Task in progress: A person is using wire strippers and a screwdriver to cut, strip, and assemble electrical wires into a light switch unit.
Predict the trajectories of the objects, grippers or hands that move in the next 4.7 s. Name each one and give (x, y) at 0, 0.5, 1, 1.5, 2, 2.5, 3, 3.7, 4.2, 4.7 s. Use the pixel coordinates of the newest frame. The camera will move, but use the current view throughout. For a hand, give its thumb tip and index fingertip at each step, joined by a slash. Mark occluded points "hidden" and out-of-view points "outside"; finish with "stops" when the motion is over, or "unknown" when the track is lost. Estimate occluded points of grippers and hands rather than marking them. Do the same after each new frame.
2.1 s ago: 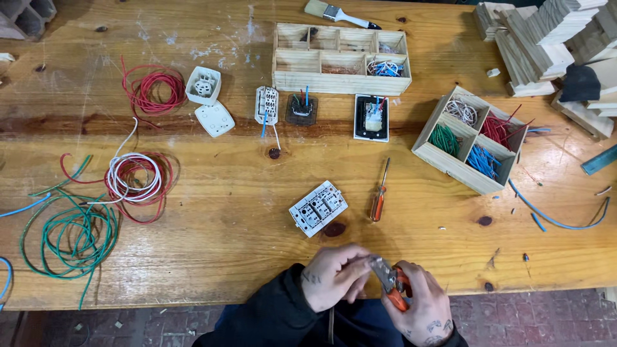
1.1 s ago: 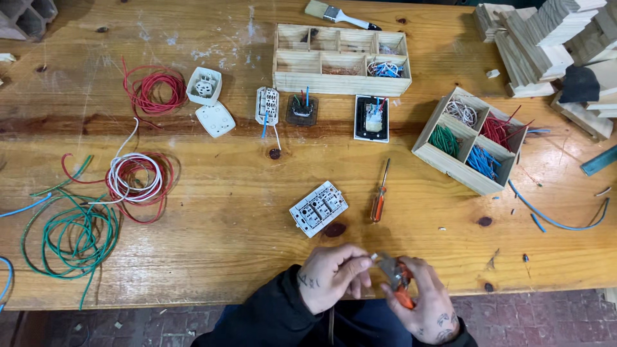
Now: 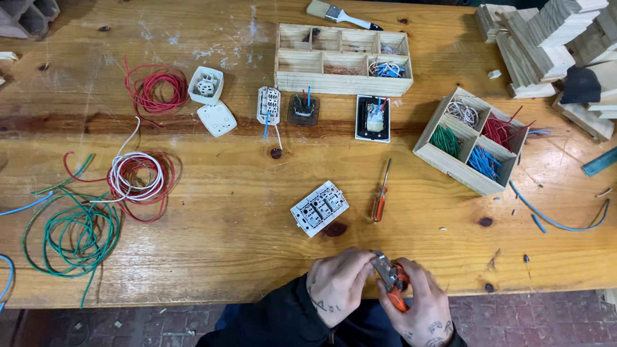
orange-handled cutters: (392, 281) (403, 301) (447, 233) (458, 220) stops
short white wire piece: (375, 255) (385, 290) (382, 279) (377, 266) (350, 268) (351, 290) (349, 274) (316, 253) (337, 259) (356, 260)
left hand: (371, 263)/(375, 257) (380, 293)/(382, 303) (379, 284)/(380, 286) (369, 262)/(372, 259) (349, 273)/(345, 269) (347, 286)/(349, 301) (343, 275)/(341, 281) (316, 255)/(318, 266) (330, 243)/(335, 252) (354, 258)/(354, 253)
right hand: (382, 284)/(398, 263) (392, 300)/(393, 277) (435, 241)/(456, 218) (381, 274)/(375, 257) (356, 272)/(352, 267) (362, 294)/(356, 282) (360, 277)/(350, 275) (415, 261)/(409, 253) (397, 309)/(404, 307) (363, 271)/(362, 268)

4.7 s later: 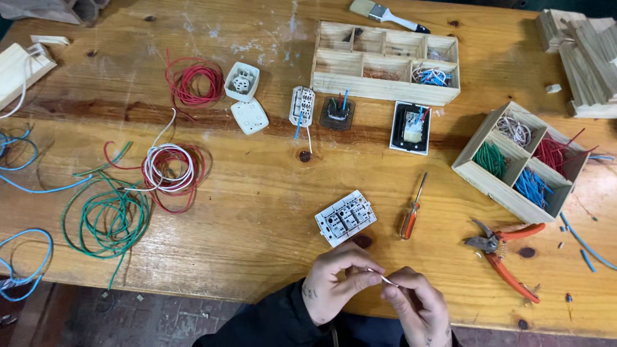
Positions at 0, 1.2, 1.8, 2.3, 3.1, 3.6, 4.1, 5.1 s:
orange-handled cutters: (499, 245) (508, 254) (407, 293) (396, 291) (394, 293) (392, 289) (394, 294) (397, 292)
short white wire piece: (384, 279) (399, 284) (378, 261) (381, 265) (380, 268) (380, 266) (379, 273) (382, 269)
left hand: (381, 278)/(382, 272) (397, 288)/(401, 299) (374, 267)/(379, 267) (376, 272)/(376, 267) (375, 275)/(380, 266) (377, 268)/(375, 272) (369, 273)/(379, 278) (381, 276)/(386, 286)
right hand: (390, 291)/(388, 287) (504, 282)/(515, 239) (400, 307)/(408, 271) (386, 298)/(396, 273) (383, 293)/(395, 274) (382, 291)/(394, 274) (387, 297)/(396, 276) (387, 295)/(397, 275)

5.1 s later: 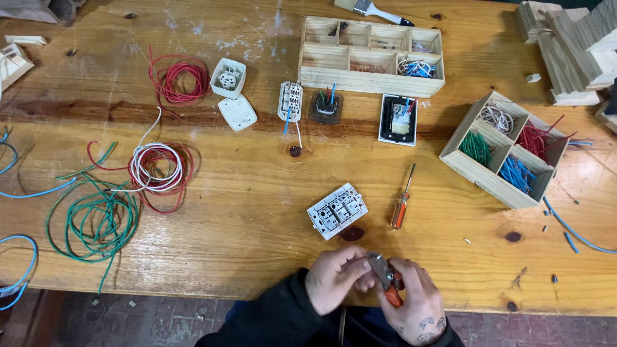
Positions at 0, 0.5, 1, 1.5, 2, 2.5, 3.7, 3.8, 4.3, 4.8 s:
orange-handled cutters: (389, 280) (390, 281) (395, 288) (396, 286) (397, 291) (465, 241) (387, 331) (381, 337) (388, 272) (385, 274)
short white wire piece: (374, 258) (372, 258) (376, 272) (375, 269) (376, 277) (378, 266) (370, 253) (367, 252) (368, 246) (369, 247)
left hand: (373, 265)/(378, 274) (367, 263)/(373, 259) (374, 275)/(372, 283) (370, 268)/(377, 267) (372, 281)/(375, 288) (379, 274)/(377, 272) (372, 261)/(363, 256) (371, 261)/(363, 252) (367, 252)/(364, 245) (365, 252)/(364, 247)
right hand: (380, 284)/(389, 264) (387, 284)/(390, 266) (382, 289)/(390, 269) (390, 287)/(393, 268) (386, 290)/(391, 271) (439, 251)/(463, 225) unknown

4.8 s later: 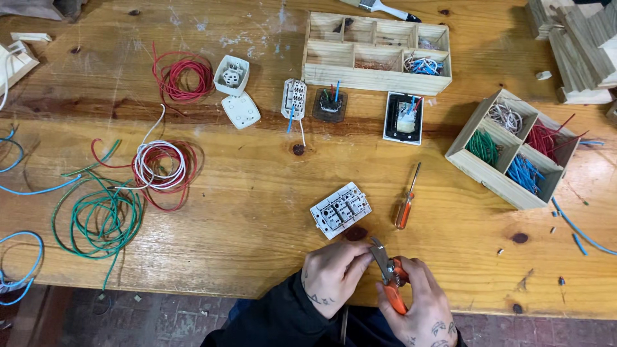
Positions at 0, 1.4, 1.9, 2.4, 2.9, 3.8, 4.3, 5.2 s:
orange-handled cutters: (390, 276) (393, 278) (393, 283) (449, 252) (473, 238) stops
short white wire piece: (374, 248) (372, 252) (371, 264) (375, 255) (384, 257) (382, 259) (384, 294) (384, 289)
left hand: (371, 253)/(370, 248) (365, 258)/(373, 252) (368, 264)/(376, 271) (372, 262)/(374, 269) (381, 258)/(377, 254) (368, 259)/(375, 260) (380, 285)/(377, 295) (382, 289)/(377, 298)
right hand: (381, 287)/(395, 262) (390, 293)/(394, 266) (392, 292)/(395, 265) (436, 267)/(445, 248) (433, 257)/(444, 240) (384, 264)/(385, 263) (391, 300)/(391, 289) (395, 299)/(393, 287)

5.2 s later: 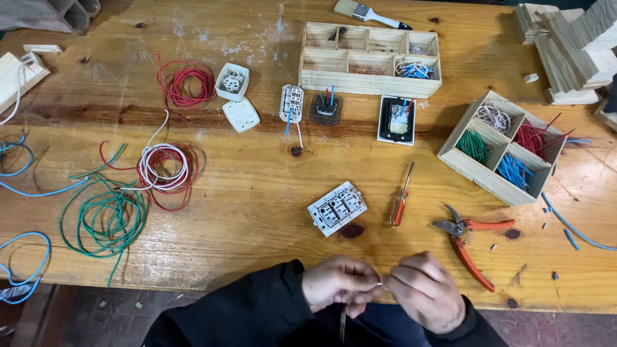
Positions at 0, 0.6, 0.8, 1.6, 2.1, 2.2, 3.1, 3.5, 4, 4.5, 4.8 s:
orange-handled cutters: (465, 234) (470, 239) (475, 261) (394, 281) (396, 283) (397, 286) (401, 290) (400, 287) (465, 237) (469, 232) (469, 232)
short white wire piece: (380, 283) (376, 268) (376, 254) (376, 254) (376, 257) (376, 262) (379, 268) (380, 264) (381, 259) (389, 264) (389, 265)
left hand: (378, 284)/(373, 293) (375, 270)/(383, 274) (376, 264)/(376, 262) (375, 263)/(373, 255) (372, 265)/(373, 264) (371, 264)/(370, 268) (374, 267)/(377, 270) (375, 265)/(384, 272) (378, 257)/(376, 256) (381, 259)/(382, 257) (382, 260)/(385, 261)
right hand: (390, 293)/(388, 281) (468, 265)/(482, 227) (467, 278)/(471, 248) (386, 297)/(399, 268) (396, 298)/(401, 268) (395, 299)/(400, 269) (399, 300)/(403, 271) (388, 298)/(404, 267) (449, 256)/(475, 219) (390, 273)/(389, 266) (395, 270)/(392, 265)

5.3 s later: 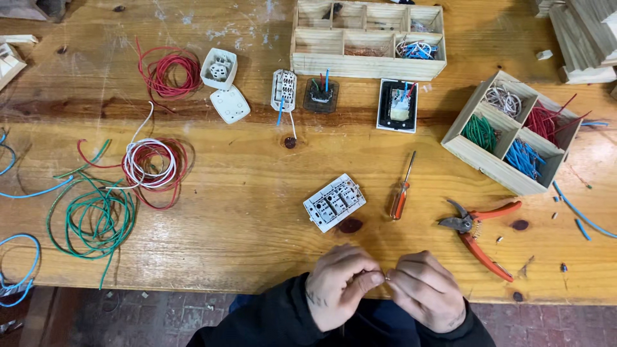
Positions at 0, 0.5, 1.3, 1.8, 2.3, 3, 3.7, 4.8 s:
orange-handled cutters: (473, 227) (473, 227) (481, 231) (411, 274) (394, 275) (392, 277) (399, 281) (460, 239)
short white wire piece: (387, 278) (385, 283) (385, 261) (378, 251) (377, 253) (374, 256) (377, 267) (380, 264)
left hand: (381, 272)/(375, 273) (381, 282)/(383, 293) (378, 260)/(385, 275) (373, 255)/(375, 257) (369, 258)/(372, 261) (368, 259)/(379, 261) (370, 270)/(374, 273) (375, 269)/(379, 281)
right hand: (391, 283)/(392, 273) (388, 293)/(390, 272) (475, 253)/(494, 213) (410, 288)/(418, 247) (389, 285)/(401, 251) (391, 278)/(399, 253) (393, 279)/(401, 254) (447, 244)/(466, 221)

